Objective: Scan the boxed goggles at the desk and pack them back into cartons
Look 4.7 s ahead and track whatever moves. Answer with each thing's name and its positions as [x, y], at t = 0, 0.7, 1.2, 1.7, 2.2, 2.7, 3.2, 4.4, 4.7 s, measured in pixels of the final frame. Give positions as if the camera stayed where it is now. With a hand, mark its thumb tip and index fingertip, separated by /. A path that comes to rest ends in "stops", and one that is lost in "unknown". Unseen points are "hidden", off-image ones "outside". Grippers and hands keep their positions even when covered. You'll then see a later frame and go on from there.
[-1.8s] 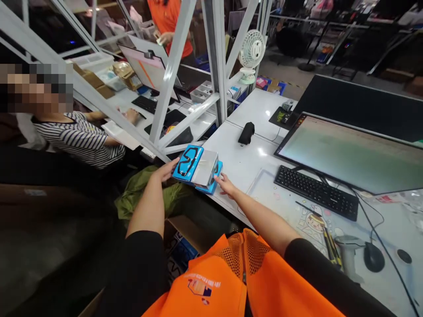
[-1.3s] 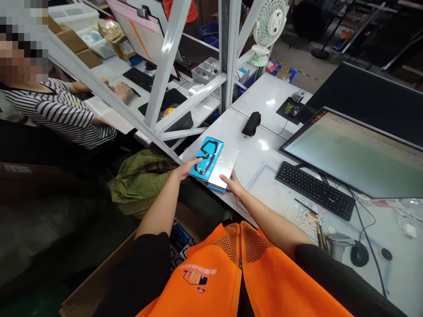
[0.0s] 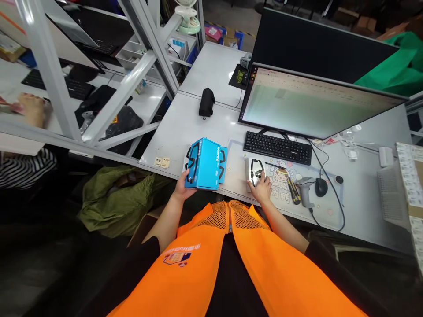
blue goggle box: [202, 165] [154, 154] [182, 159] [189, 160] [189, 160] [189, 161] [192, 172] outside [157, 296]
white goggle box: [255, 172] [254, 173] [254, 172] [254, 172] [245, 166] [242, 167] [248, 165] [182, 288] [168, 255]
white goggle box: [186, 161] [186, 161] [186, 161] [186, 161] [186, 161] [186, 161] [195, 182] outside outside
blue goggle box: [222, 165] [222, 165] [222, 165] [222, 165] [222, 165] [222, 165] [226, 171] outside [147, 294]
left hand: [191, 167]/[200, 166] [151, 159]/[153, 155] [180, 162]/[181, 160] [199, 159]/[194, 149] [204, 163]/[188, 149] [191, 155]/[186, 156] [193, 170]/[188, 169] outside [164, 288]/[160, 290]
right hand: [248, 180]/[263, 172] [249, 181]/[262, 172] [249, 180]/[262, 173] [248, 181]/[262, 171] [238, 173]/[251, 164] [242, 169]/[247, 166] [248, 170]/[252, 162] [192, 285]/[193, 255] [176, 253]/[180, 236]

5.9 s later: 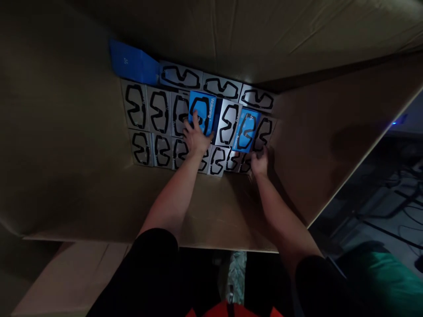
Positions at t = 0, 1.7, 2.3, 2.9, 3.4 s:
blue goggle box: [202, 113] [234, 165] stops
white goggle box: [264, 135] [267, 124] [261, 134] stops
left hand: [213, 134]/[194, 112] [231, 133]/[226, 119] [221, 135]/[217, 116] [217, 131]/[216, 114] [215, 113]/[214, 100]
right hand: [254, 152]/[263, 145] [256, 130]/[261, 122] [244, 116]/[250, 109] [250, 119]/[258, 104] [246, 123]/[257, 115]

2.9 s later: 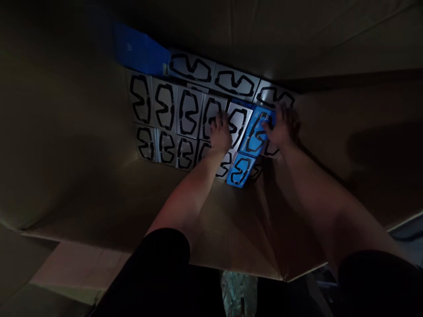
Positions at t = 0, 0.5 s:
left hand: [227, 132]/[227, 113] [226, 112]/[226, 97]
right hand: [265, 122]/[277, 104] [260, 126]/[274, 116]

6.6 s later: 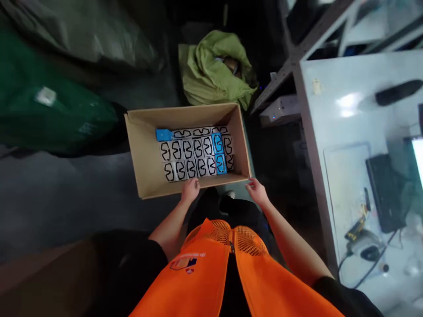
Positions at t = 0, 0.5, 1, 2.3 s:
blue goggle box: [217, 144] [216, 143] [221, 138] [227, 157]
left hand: [197, 183]/[199, 182] [190, 183]/[191, 181] [189, 178]/[191, 178] [189, 178]/[191, 178]
right hand: [246, 184]/[247, 179] [211, 139]/[218, 131] [219, 137]/[224, 126] [221, 139]/[224, 135]

